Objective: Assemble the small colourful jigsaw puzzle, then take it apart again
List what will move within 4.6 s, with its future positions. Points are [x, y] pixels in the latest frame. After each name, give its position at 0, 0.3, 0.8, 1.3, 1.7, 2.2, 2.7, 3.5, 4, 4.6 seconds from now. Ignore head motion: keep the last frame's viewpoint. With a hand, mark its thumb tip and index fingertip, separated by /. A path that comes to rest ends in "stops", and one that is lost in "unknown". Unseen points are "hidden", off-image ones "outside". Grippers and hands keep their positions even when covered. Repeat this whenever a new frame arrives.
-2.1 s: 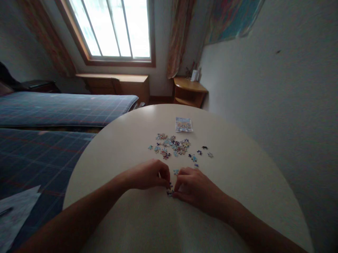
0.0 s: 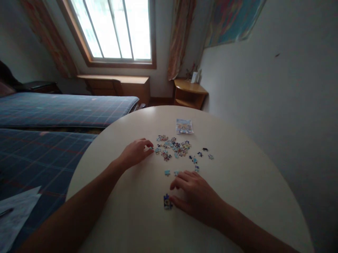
left hand: [152, 150]/[152, 149] [158, 153]/[156, 151] [162, 154]/[163, 149] [162, 154]/[162, 153] [166, 158]/[167, 155] [167, 160]/[170, 158] [170, 170]/[179, 161] [175, 175]/[173, 174] [174, 173]/[173, 171] [175, 171]/[175, 171]
right hand: [172, 197]/[172, 191] [179, 179]/[176, 173] [182, 173]/[180, 168] [196, 166]/[194, 161] [196, 166]/[193, 162] [191, 163]/[187, 159] [185, 164]/[177, 157] [184, 170]/[180, 169] [183, 172]/[181, 170] [182, 172]/[181, 169]

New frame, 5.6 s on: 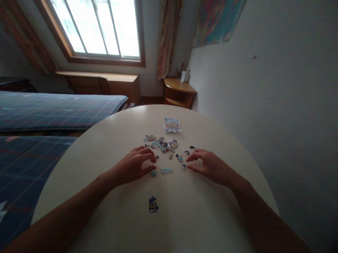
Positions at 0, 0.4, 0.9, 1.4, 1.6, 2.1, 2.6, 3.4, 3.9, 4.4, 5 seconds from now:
blue and navy puzzle piece: [184, 167] [184, 168] [183, 167] [182, 169] [182, 173] [178, 174] [176, 181] [155, 177] stops
left hand: [155, 168]/[156, 164] [154, 176]/[153, 172] [152, 173]/[152, 170] [151, 174]/[151, 170] [152, 173]/[151, 171] [153, 173]/[151, 171] [154, 171]/[153, 169] stops
right hand: [188, 165]/[187, 164] [185, 171]/[183, 168] [187, 169]/[186, 167] [185, 171]/[183, 169] [186, 174]/[185, 172] [180, 179]/[179, 174] [178, 183]/[177, 182] [156, 179]/[158, 182] [159, 180]/[158, 178] [157, 180]/[158, 179] [157, 176]/[159, 177]

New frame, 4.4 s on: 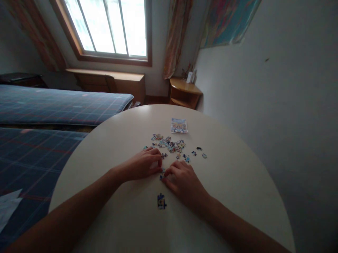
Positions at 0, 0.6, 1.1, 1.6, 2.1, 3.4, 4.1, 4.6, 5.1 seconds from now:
left hand: [161, 169]/[160, 168] [161, 169]/[160, 168] [161, 168]/[160, 167] [150, 147]/[152, 143] [149, 144]/[150, 141] [153, 146]/[154, 146] [186, 204]/[186, 202] [175, 194]/[175, 193] [158, 209]/[158, 197]
right hand: [164, 179]/[165, 177] [164, 175]/[166, 176] [164, 182]/[162, 178] [178, 167]/[175, 160] [191, 159]/[186, 158] [194, 158]/[189, 156] [200, 159]/[196, 153] [200, 160]/[196, 154] [185, 216]/[183, 204]

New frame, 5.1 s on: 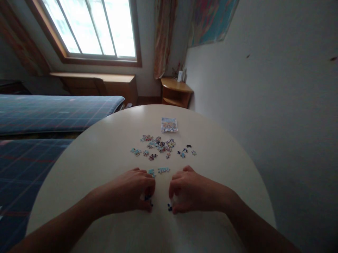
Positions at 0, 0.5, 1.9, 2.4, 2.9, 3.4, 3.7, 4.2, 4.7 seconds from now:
dark blue and yellow puzzle section: [149, 201] [150, 199] [152, 199] [152, 198] [153, 193] stops
navy and cream puzzle piece: [171, 207] [160, 200] [157, 201] [157, 200] [160, 196] stops
teal patterned puzzle piece: [183, 155] [183, 155] [183, 155] [183, 155] [183, 155] [183, 156] [190, 157] stops
left hand: [148, 211]/[148, 198] [151, 205]/[149, 197] [150, 198]/[148, 193] [150, 200]/[150, 193] [153, 204]/[157, 196] [156, 199]/[158, 195] [154, 201]/[156, 196] [152, 187]/[153, 185] [154, 203]/[156, 192]
right hand: [175, 214]/[174, 203] [163, 203]/[162, 197] [160, 206]/[158, 201] [161, 202]/[161, 199] [188, 152]/[185, 147] [184, 159]/[183, 156] [191, 159]/[189, 155] [195, 147]/[192, 145] [189, 147]/[190, 146]

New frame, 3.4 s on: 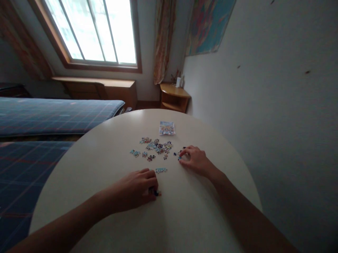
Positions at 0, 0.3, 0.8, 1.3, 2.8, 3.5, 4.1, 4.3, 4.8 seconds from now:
teal patterned puzzle piece: [180, 157] [186, 158] stops
black puzzle piece: [185, 148] [185, 148] [185, 148] [185, 148] [161, 191] stops
teal and green puzzle piece: [133, 152] [133, 152] [133, 152] [133, 152] [133, 152] [133, 152] [133, 153] [137, 154] [141, 163]
left hand: [153, 197]/[156, 193] [152, 200]/[153, 195] [150, 187]/[151, 185] [151, 201]/[154, 191] [153, 198]/[156, 192] [149, 181]/[152, 178] [136, 154]/[136, 153] [135, 154]/[136, 154] [132, 152]/[134, 151]
right hand: [181, 160]/[180, 157] [187, 161]/[185, 157] [191, 149]/[189, 147] [186, 149]/[187, 148] [161, 189]/[165, 190] [161, 185]/[164, 185] [166, 173]/[169, 178] [167, 172]/[169, 176] [169, 170]/[169, 173]

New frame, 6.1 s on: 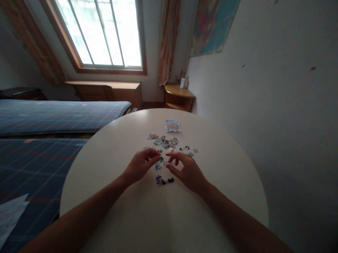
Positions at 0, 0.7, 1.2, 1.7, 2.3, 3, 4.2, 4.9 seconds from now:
teal and green puzzle piece: [161, 159] [177, 157] [179, 158] [181, 159] [183, 160] stops
left hand: [161, 157]/[159, 157] [162, 165]/[166, 160] [164, 172]/[170, 167] [166, 177]/[172, 167] [166, 177]/[172, 167] [165, 176]/[171, 167] [157, 167]/[159, 165] [157, 167]/[160, 165]
right hand: [167, 166]/[165, 156] [178, 160]/[175, 156] [179, 158]/[177, 157] [184, 158]/[183, 159] [187, 160]/[182, 157] [183, 164]/[180, 162] [183, 160]/[182, 158] [186, 165]/[185, 162]

